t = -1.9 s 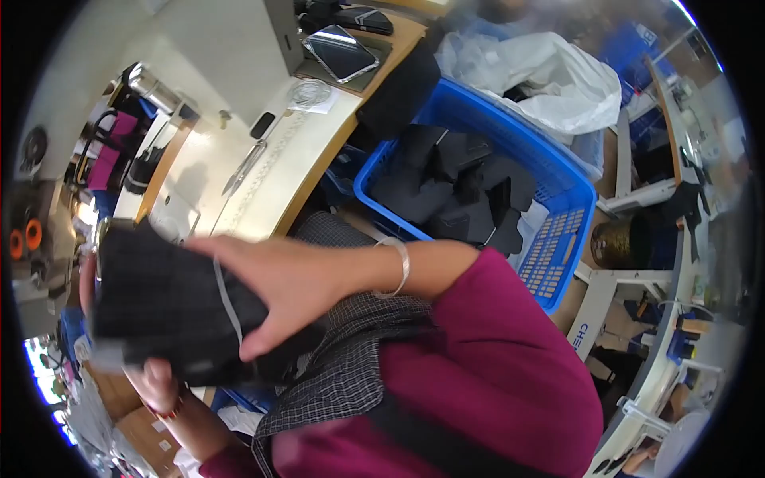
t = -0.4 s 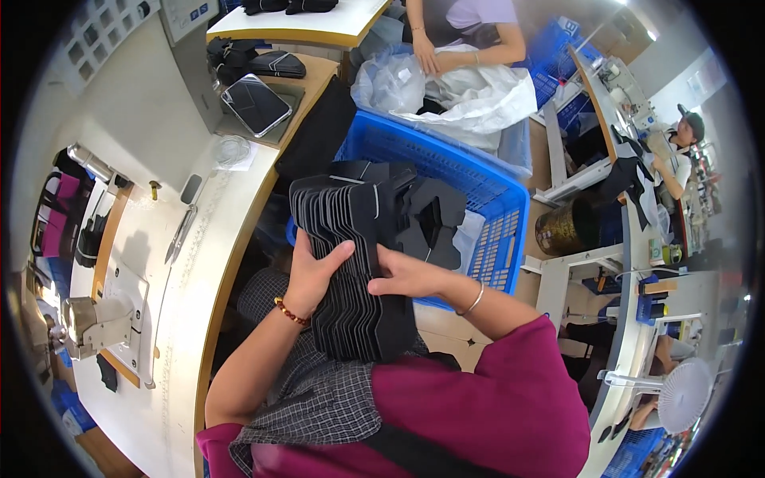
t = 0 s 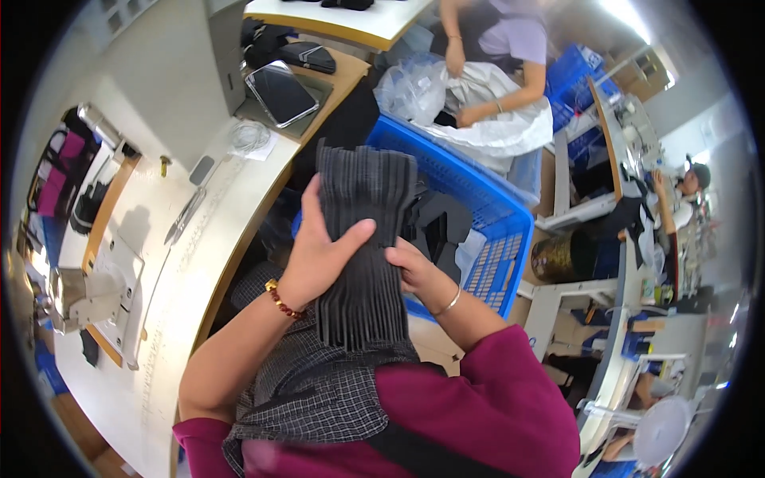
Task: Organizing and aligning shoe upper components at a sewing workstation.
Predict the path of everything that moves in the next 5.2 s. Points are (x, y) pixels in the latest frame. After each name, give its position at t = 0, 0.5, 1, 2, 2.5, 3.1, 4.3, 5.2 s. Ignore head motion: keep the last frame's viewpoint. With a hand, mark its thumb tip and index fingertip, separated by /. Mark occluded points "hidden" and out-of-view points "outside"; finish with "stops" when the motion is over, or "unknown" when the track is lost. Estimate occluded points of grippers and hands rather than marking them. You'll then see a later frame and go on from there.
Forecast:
tied bundle of black shoe uppers: (362, 245) (419, 215) (339, 231) hidden hidden hidden hidden hidden
loose stack of black shoe uppers: hidden hidden hidden outside (243, 472) (240, 467) (237, 474) (239, 468)
left hand: (371, 224)/(327, 175) (344, 216)/(345, 192) (267, 310)/(271, 287) outside/(186, 477) (244, 476)/(248, 475) (267, 449)/(253, 458) (250, 471)/(249, 469) (253, 452)/(250, 457)
right hand: (386, 251)/(349, 230) (451, 181)/(425, 181) (347, 181)/(350, 191) (369, 189)/(361, 172) (249, 230)/(231, 201) (170, 368)/(165, 375) stops

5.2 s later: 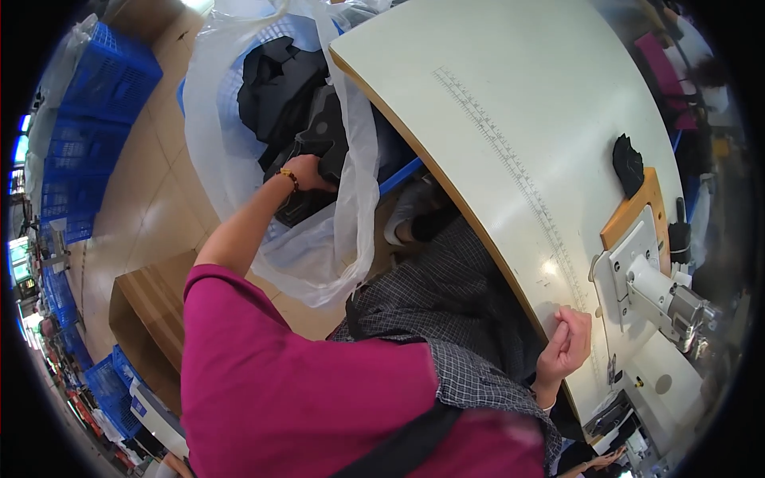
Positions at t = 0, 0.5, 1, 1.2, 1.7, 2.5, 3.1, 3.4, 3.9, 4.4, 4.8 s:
loose stack of black shoe uppers: (313, 155) (314, 161) (289, 158) (297, 158) (308, 162) (310, 171) (249, 129) (250, 197) (410, 371) (389, 391) (342, 409)
left hand: (331, 188)/(318, 169) (337, 198)/(329, 175) (312, 183)/(309, 172) (335, 183)/(339, 177) (327, 182)/(327, 174) (329, 185)/(334, 176) (197, 110)/(269, 96) (125, 180)/(261, 89) (247, 230)/(412, 190) (232, 255)/(362, 223) (232, 230)/(303, 230)
right hand: (565, 319)/(563, 310) (567, 319)/(564, 309) (403, 307)/(388, 281) (295, 269)/(286, 235) (339, 253)/(345, 218) (350, 227)/(346, 216) (354, 239)/(353, 222) (380, 308)/(423, 260) (428, 395)/(462, 363) (451, 393)/(477, 374) (507, 393)/(557, 355)

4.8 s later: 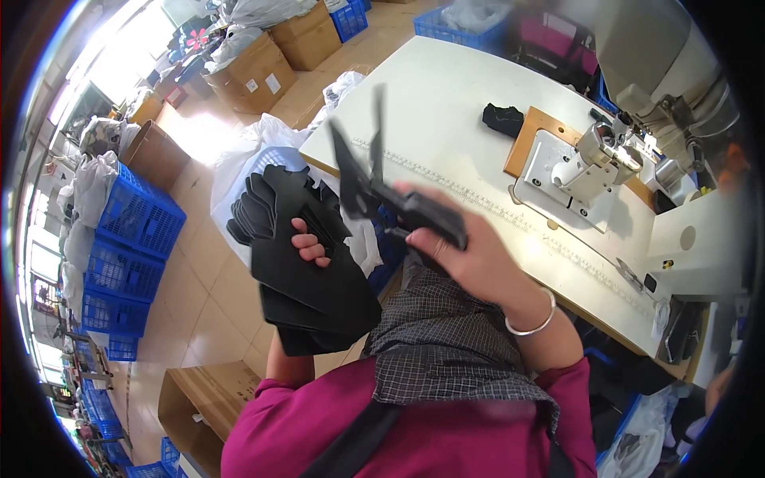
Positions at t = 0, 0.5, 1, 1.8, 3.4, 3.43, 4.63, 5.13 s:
loose stack of black shoe uppers: (305, 263) (324, 264) (335, 277) (337, 284) (383, 297) (381, 297) (529, 246) (535, 252)
left hand: (262, 237)/(295, 218) (305, 266)/(335, 243) (279, 264)/(344, 234) (280, 273)/(338, 227) (340, 261)/(391, 239) (342, 262)/(390, 239) (522, 207)/(547, 195) (529, 216)/(548, 217)
right hand: (408, 240)/(396, 186) (352, 308)/(338, 234) (385, 359)/(353, 306) outside (402, 276)/(400, 241) (395, 281)/(399, 237) (541, 266)/(546, 195) (555, 269)/(547, 210)

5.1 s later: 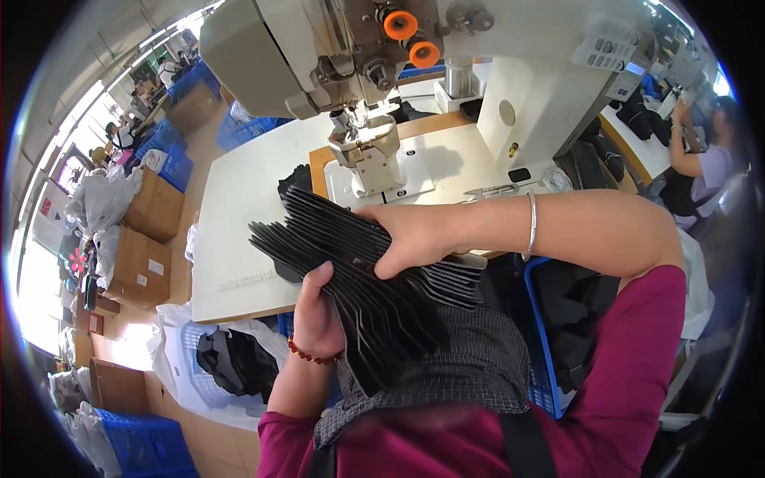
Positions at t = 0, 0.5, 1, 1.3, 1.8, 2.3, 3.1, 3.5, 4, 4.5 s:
loose stack of black shoe uppers: (359, 275) (343, 256) (349, 219) (358, 216) (356, 205) (350, 201) (356, 205) (357, 201) (347, 200) (344, 199)
left hand: (321, 261)/(352, 239) (292, 237)/(329, 210) (297, 205)/(332, 182) (302, 210)/(343, 184) (301, 208)/(364, 174) (307, 221)/(366, 175) (327, 209)/(359, 177) (346, 206)/(368, 174) (325, 215)/(365, 177) (316, 189)/(354, 173)
right hand: (379, 275)/(350, 233) (336, 276)/(318, 213) (333, 207)/(329, 187) (351, 205)/(361, 180) (389, 316)/(405, 246) (378, 265)/(401, 221) (417, 222)/(436, 178) (439, 206)/(436, 168) (380, 245)/(384, 220) (358, 250)/(404, 183)

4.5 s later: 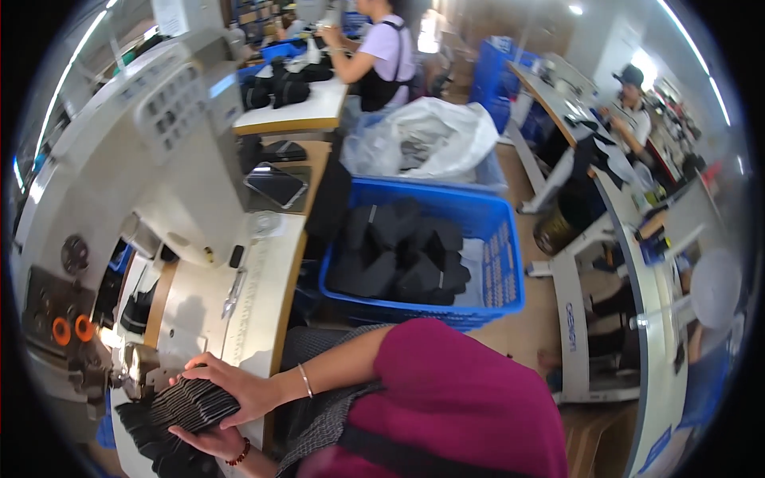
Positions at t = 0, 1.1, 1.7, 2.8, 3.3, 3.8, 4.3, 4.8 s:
loose stack of black shoe uppers: (182, 412) (202, 400) (192, 434) (192, 448) (185, 431) (177, 421) (170, 422) (178, 428)
right hand: (226, 430)/(186, 368) (225, 432)/(194, 377) (247, 463)/(202, 419) (278, 450)/(222, 396) (269, 444)/(202, 376) (251, 439)/(214, 418) (232, 438)/(212, 439) (256, 435)/(204, 430)

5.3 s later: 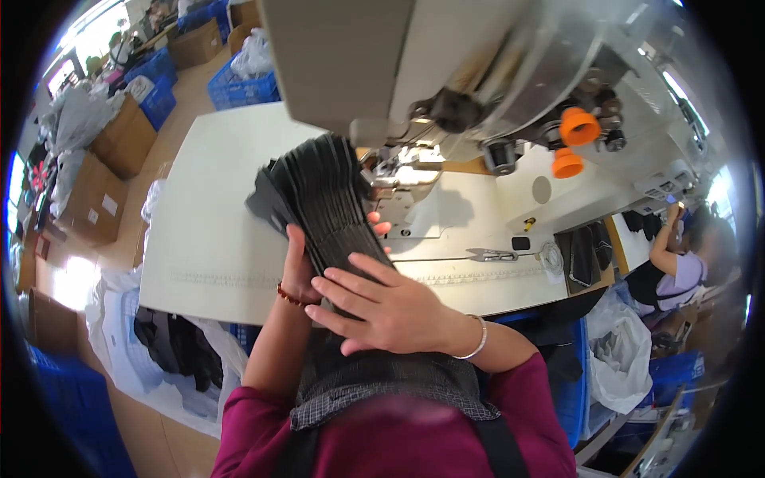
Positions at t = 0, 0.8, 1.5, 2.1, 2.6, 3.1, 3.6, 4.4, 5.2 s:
loose stack of black shoe uppers: (329, 221) (318, 229) (332, 232) (328, 225) (325, 234) (343, 250) (341, 231) (334, 233) (334, 234)
left hand: (279, 226)/(361, 203) (267, 220)/(328, 193) (287, 225)/(349, 192) (280, 224)/(356, 201) (288, 233)/(340, 205) (302, 234)/(344, 212) (313, 213)/(369, 208) (296, 223)/(364, 205) (292, 222)/(360, 201)
right hand: (347, 352)/(314, 313) (330, 348)/(321, 288) (367, 318)/(357, 274) (326, 362)/(313, 300) (328, 300)/(319, 221) (290, 251)/(282, 208) (406, 283)/(392, 244) (402, 295)/(397, 247) (394, 325)/(396, 289)

